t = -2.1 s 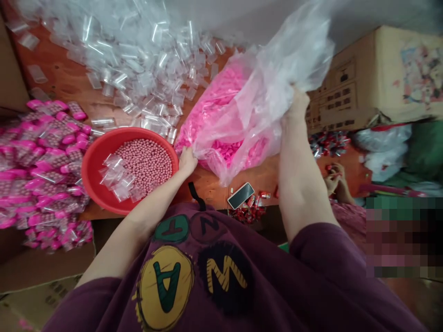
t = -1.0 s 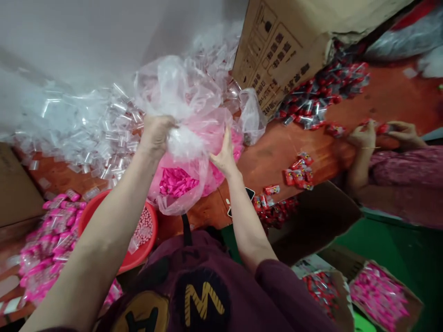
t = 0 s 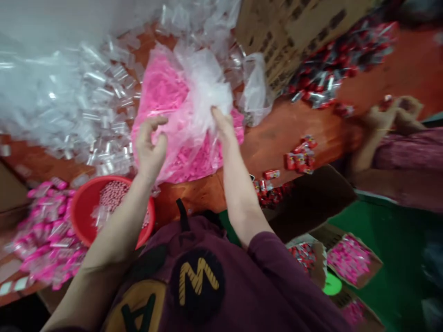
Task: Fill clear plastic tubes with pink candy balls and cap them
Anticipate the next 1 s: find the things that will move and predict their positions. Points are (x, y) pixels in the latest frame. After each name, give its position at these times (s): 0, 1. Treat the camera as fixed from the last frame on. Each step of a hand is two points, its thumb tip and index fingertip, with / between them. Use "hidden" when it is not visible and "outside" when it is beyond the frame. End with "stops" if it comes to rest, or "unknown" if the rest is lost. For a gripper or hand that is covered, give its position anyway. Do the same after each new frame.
clear plastic bag of pink caps: (186, 115) (166, 128)
left hand: (166, 135)/(165, 123) (158, 174)/(150, 158)
right hand: (208, 102)/(212, 102) (182, 174)/(179, 164)

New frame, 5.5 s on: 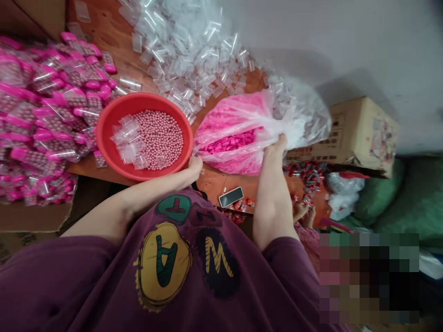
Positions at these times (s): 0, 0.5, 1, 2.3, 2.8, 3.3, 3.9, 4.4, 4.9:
clear plastic bag of pink caps: (239, 134) (237, 130) (241, 130) (238, 125) stops
clear plastic candy tube: hidden hidden hidden hidden (157, 146) (156, 152) (193, 156) (164, 137) (159, 143)
left hand: (202, 158)/(200, 158) (209, 145)/(205, 133) (204, 162)/(206, 157) (138, 153)/(142, 154) (159, 149)/(160, 142) (157, 147)/(161, 140) (164, 144)/(172, 141) (158, 142)/(167, 134) (143, 119)/(168, 139)
right hand: (280, 127)/(280, 127) (260, 125)/(266, 123) (273, 114)/(281, 123) (162, 155)/(164, 149) (156, 142)/(162, 146) (155, 145)/(155, 147) (198, 153)/(197, 151) (170, 138)/(164, 131) (164, 142)/(162, 140)

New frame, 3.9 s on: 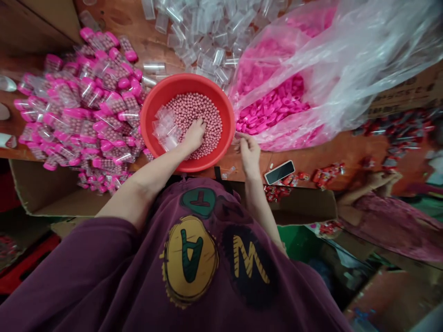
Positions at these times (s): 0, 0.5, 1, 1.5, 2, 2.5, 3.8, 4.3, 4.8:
clear plastic candy tube: (236, 141) (205, 129) (203, 137) (199, 141) (194, 147) (196, 144) hidden hidden (192, 161)
left hand: (201, 133)/(208, 127) (200, 136)/(207, 123) (182, 116)/(208, 129) (193, 119)/(205, 138) (190, 125)/(202, 147) (199, 140)/(200, 145) unknown
right hand: (242, 137)/(239, 134) (213, 129)/(204, 122) (209, 136)/(205, 133) (203, 145)/(197, 140) (199, 147)/(193, 147) (282, 109)/(276, 100) unknown

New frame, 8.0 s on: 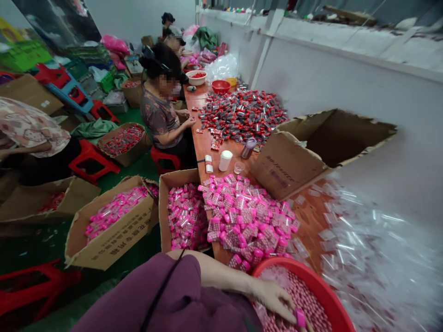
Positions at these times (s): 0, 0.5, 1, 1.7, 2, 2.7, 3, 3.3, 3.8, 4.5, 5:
clear plastic candy tube: (292, 313) (292, 312) (293, 315) (289, 319) (284, 319) (271, 303) (270, 297) (284, 312) (276, 304) (271, 305) (267, 314)
pink plastic cap: hidden hidden hidden (298, 325) (295, 325) (280, 307) (277, 301) (289, 318) (282, 308) (278, 303) (271, 304)
left hand: outside/(293, 321) outside/(291, 322) outside/(291, 326) outside/(291, 326) (290, 328)/(289, 322) (273, 309)/(275, 311) (274, 305)/(273, 307) (288, 321)/(285, 319) (286, 319)/(277, 313) (283, 319)/(272, 317) outside/(266, 324)

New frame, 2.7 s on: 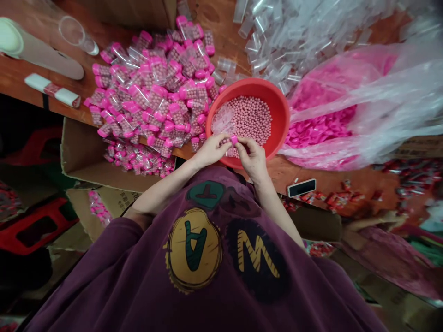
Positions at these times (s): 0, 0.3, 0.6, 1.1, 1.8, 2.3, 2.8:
clear plastic candy tube: (229, 142) (226, 140) (238, 139) (231, 140) (229, 145) (226, 157) (229, 150)
pink plastic cap: (234, 139) (230, 138) (243, 136) (237, 136) (234, 135) (231, 140) (234, 142)
left hand: (232, 144)/(234, 143) (231, 142)/(231, 143) (243, 141)/(240, 142) (241, 141)/(236, 143) (239, 144)/(234, 150) (240, 156)/(231, 160) (240, 150)/(233, 153)
right hand: (236, 144)/(232, 141) (233, 144)/(230, 141) (242, 142)/(243, 135) (238, 145)/(235, 130) (237, 147)/(233, 132) (234, 150)/(230, 136) (237, 154)/(233, 137)

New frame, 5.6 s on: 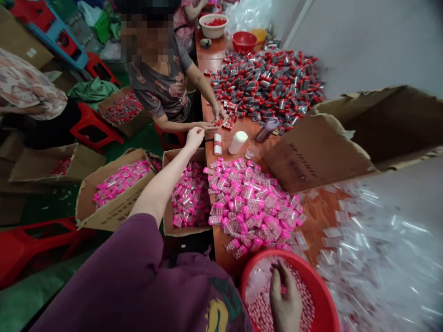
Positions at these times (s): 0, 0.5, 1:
right hand: (272, 270)/(273, 263) (220, 186)/(218, 191) (223, 153)/(221, 154)

